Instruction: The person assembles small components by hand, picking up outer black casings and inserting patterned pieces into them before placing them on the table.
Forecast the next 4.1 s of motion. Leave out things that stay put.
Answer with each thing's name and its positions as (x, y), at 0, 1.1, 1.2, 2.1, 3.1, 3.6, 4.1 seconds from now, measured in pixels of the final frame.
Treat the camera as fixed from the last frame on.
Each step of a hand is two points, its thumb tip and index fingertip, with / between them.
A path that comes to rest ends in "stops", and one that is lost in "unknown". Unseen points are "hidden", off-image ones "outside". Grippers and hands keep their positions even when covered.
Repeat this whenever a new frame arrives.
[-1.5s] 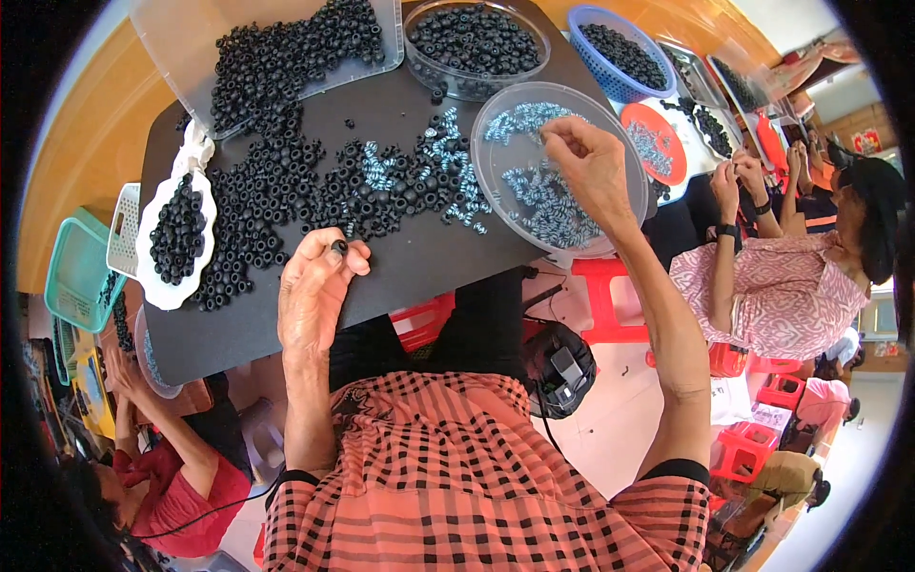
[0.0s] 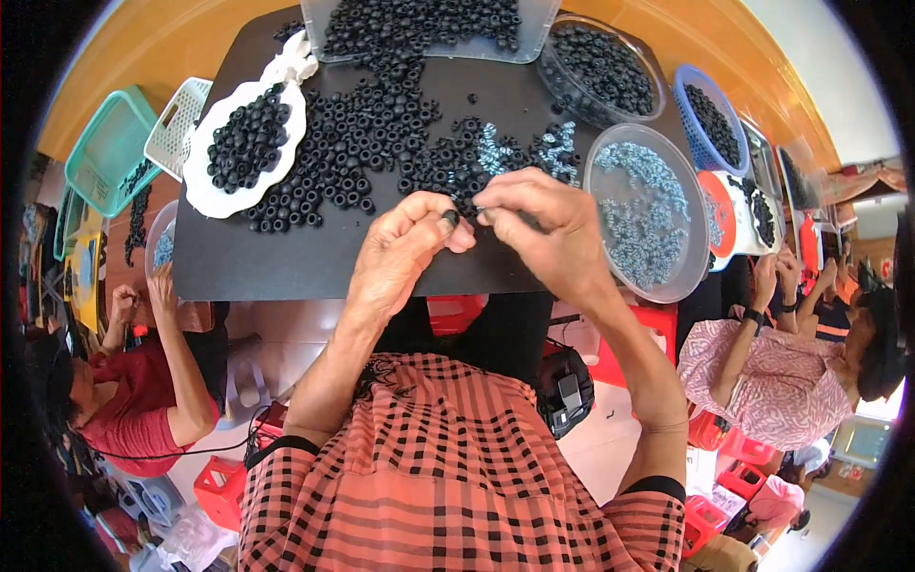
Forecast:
small black plug: (472, 99) (473, 92) (471, 100) (454, 204) hidden hidden hidden
right hand: (495, 217)/(485, 204) (483, 91)/(477, 78) (483, 97)/(477, 85) (462, 212)/(454, 203) (459, 214)/(452, 187) (459, 214)/(454, 179) (453, 222)/(446, 175)

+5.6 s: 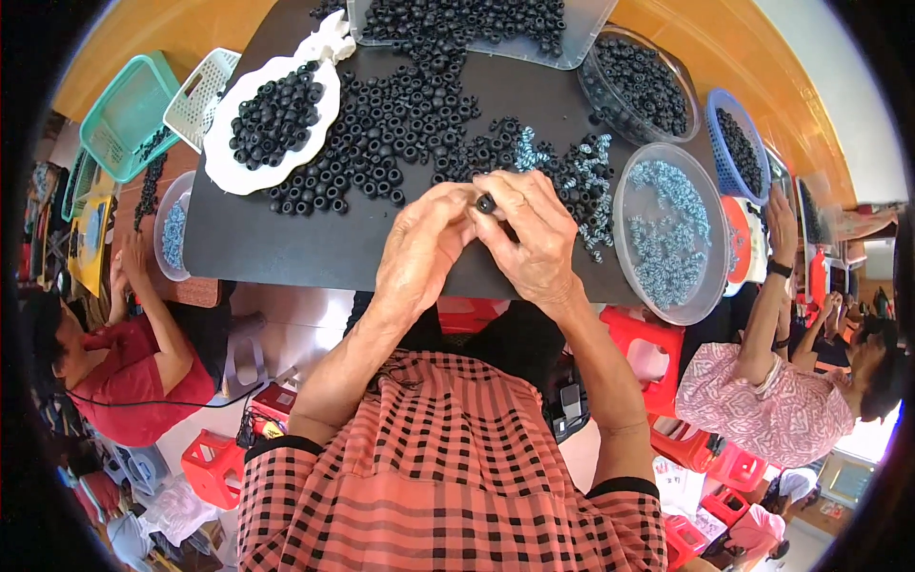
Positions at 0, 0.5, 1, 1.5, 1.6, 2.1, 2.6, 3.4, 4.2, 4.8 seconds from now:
black round casing: hidden hidden hidden hidden (475, 102) (484, 119) (483, 130) (498, 209) (488, 216) (488, 218)
left hand: (458, 202)/(478, 196) (477, 207)/(495, 213) (463, 203)/(499, 237) (472, 209)/(504, 245) (473, 210)/(505, 245) (483, 216)/(504, 240) (476, 213)/(501, 226) (496, 223)/(501, 203) (478, 226)/(487, 207) (484, 222)/(494, 213)
right hand: (479, 217)/(483, 180) (477, 217)/(484, 193) (646, 96)/(657, 83) (491, 110)/(483, 93) (479, 110)/(471, 92) (496, 122)/(483, 108) (491, 141)/(481, 120) (514, 225)/(516, 204) (502, 232)/(514, 220) (666, 206)/(668, 197)

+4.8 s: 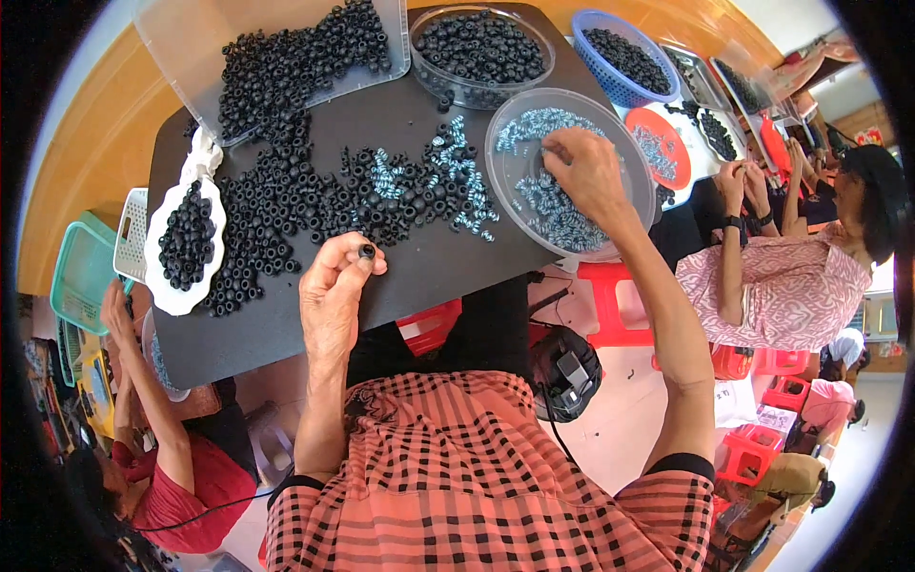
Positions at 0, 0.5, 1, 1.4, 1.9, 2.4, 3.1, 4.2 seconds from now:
blue patterned insert: hidden hidden (494, 147) (371, 237) (367, 243) hidden hidden hidden
right hand: (553, 152)/(552, 142) (530, 154)/(524, 144) (503, 153)/(497, 142) (383, 230)/(368, 224) (379, 242)/(369, 233) (373, 248)/(358, 240) (351, 174)/(345, 165) (377, 259)/(358, 234)

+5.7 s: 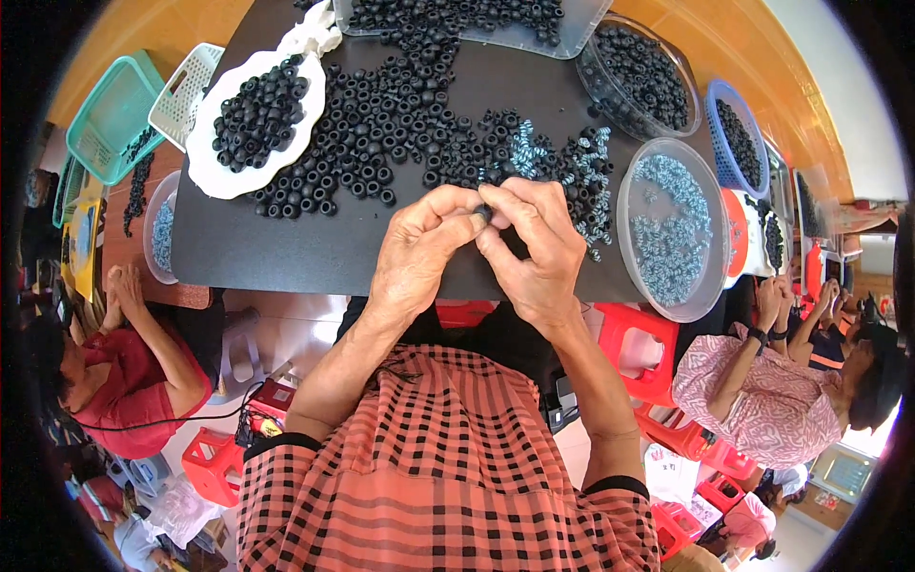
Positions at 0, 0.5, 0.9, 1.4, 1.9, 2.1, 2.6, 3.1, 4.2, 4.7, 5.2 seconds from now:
black round casing: (483, 213) (486, 213) (552, 178) hidden hidden hidden hidden hidden hidden hidden hidden
black round casing: hidden hidden hidden hidden (463, 90) (476, 117) (488, 211) (486, 210) (478, 213) (476, 215) (487, 215)
left hand: (474, 217)/(489, 202) (470, 217)/(486, 206) (449, 204)/(474, 199) (472, 212)/(494, 209) (481, 217)/(499, 220) (470, 209)/(492, 209) (467, 210)/(492, 203) (472, 215)/(482, 198) (471, 218)/(481, 202) (472, 220)/(482, 210) (482, 221)/(491, 208)
right hand: (490, 225)/(488, 188) (484, 220)/(485, 188) (551, 192)/(562, 172) (504, 72)/(492, 50) (470, 97)/(458, 81) (486, 133)/(477, 107) (491, 225)/(494, 202) (496, 224)/(501, 194) (658, 201)/(659, 188) (648, 198)/(647, 185) (581, 204)/(578, 188)

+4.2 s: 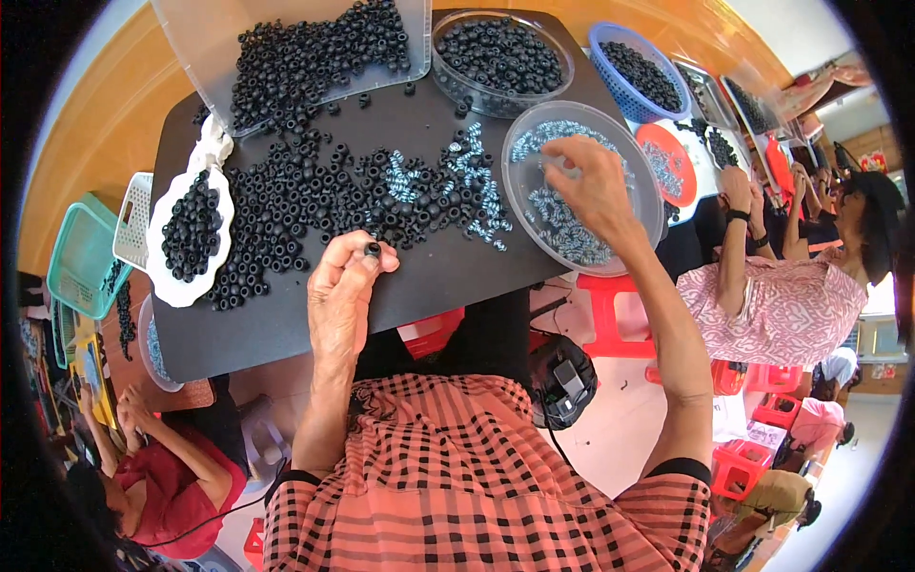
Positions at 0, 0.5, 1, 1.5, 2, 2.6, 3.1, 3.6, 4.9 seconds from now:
blue patterned insert: hidden hidden (442, 198) (380, 252) hidden hidden hidden hidden hidden
left hand: (369, 257)/(372, 240) (370, 258)/(376, 246) (380, 255)/(384, 242) (381, 260)/(386, 244) (374, 255)/(383, 241) (379, 255)/(385, 239) (377, 252)/(385, 238) (382, 256)/(388, 240) (383, 259)/(389, 249)
right hand: (555, 166)/(551, 153) (547, 168)/(542, 155) (456, 206)/(445, 192) (397, 252)/(384, 246) (376, 148)/(365, 140) (377, 171)/(363, 166) (394, 238)/(379, 231) (395, 242)/(380, 236) (394, 258)/(372, 232)

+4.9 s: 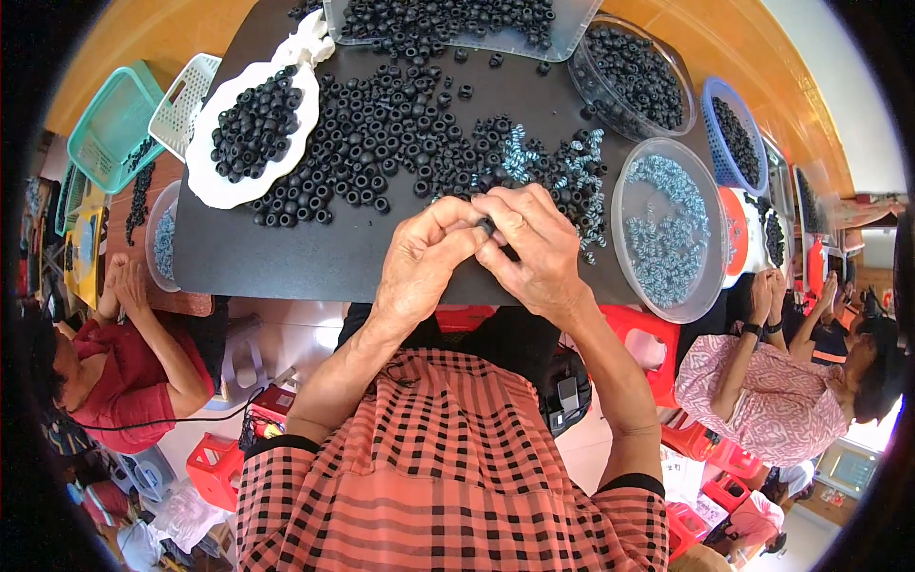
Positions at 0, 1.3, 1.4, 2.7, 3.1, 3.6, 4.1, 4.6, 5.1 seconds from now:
black round casing: (465, 92) (465, 92) (465, 92) (486, 210) (481, 209) (467, 208) (467, 208) (470, 214) (476, 217)
left hand: (476, 231)/(487, 223) (475, 221)/(492, 226) (477, 222)/(493, 227) (471, 214)/(484, 209) (467, 205)/(481, 209) (459, 205)/(475, 212) (454, 207)/(469, 208) (465, 219)/(481, 223) (474, 224)/(488, 225)
right hand: (484, 232)/(479, 200) (524, 80)/(520, 60) (506, 85)/(498, 67) (493, 230)/(500, 202) (489, 228)/(490, 204) (473, 231)/(486, 205) (479, 233)/(485, 204) (522, 239)/(523, 221) (645, 193)/(644, 184)

